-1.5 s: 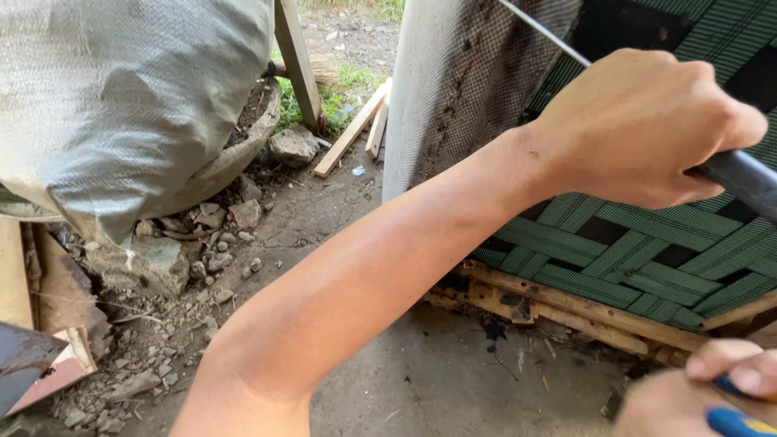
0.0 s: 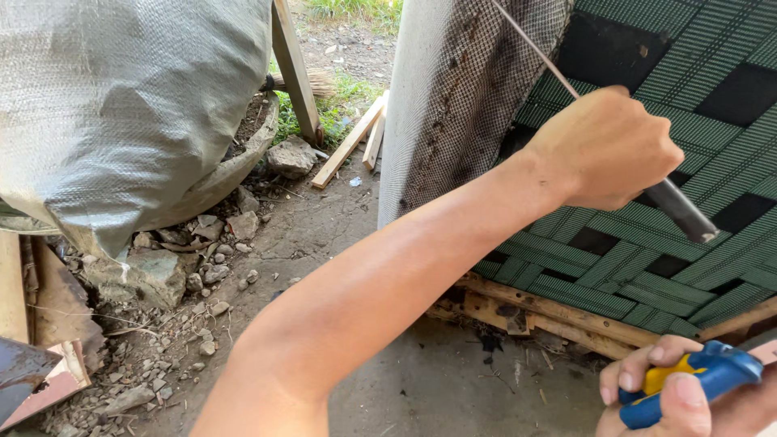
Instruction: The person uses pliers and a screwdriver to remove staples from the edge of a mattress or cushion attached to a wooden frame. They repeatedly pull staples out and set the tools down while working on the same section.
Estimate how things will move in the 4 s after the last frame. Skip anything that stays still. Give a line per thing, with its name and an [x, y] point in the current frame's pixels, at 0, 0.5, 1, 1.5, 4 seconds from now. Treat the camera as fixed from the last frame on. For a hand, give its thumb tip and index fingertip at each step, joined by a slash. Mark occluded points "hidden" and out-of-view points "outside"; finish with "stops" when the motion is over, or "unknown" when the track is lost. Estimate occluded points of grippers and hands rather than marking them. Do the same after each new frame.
long black-handled screwdriver: [611, 131] [616, 138] [650, 133] [650, 131] [629, 137]
blue and yellow pliers: [710, 370] [691, 367] [698, 362] [723, 379] hidden
left hand: [631, 159]/[615, 167] [636, 167]/[617, 173] [699, 182]/[663, 166] [702, 165]/[667, 158] [671, 184]/[640, 161]
right hand: [686, 371]/[749, 352] [657, 368]/[771, 346] [698, 350]/[766, 331] [710, 351]/[713, 335] unknown

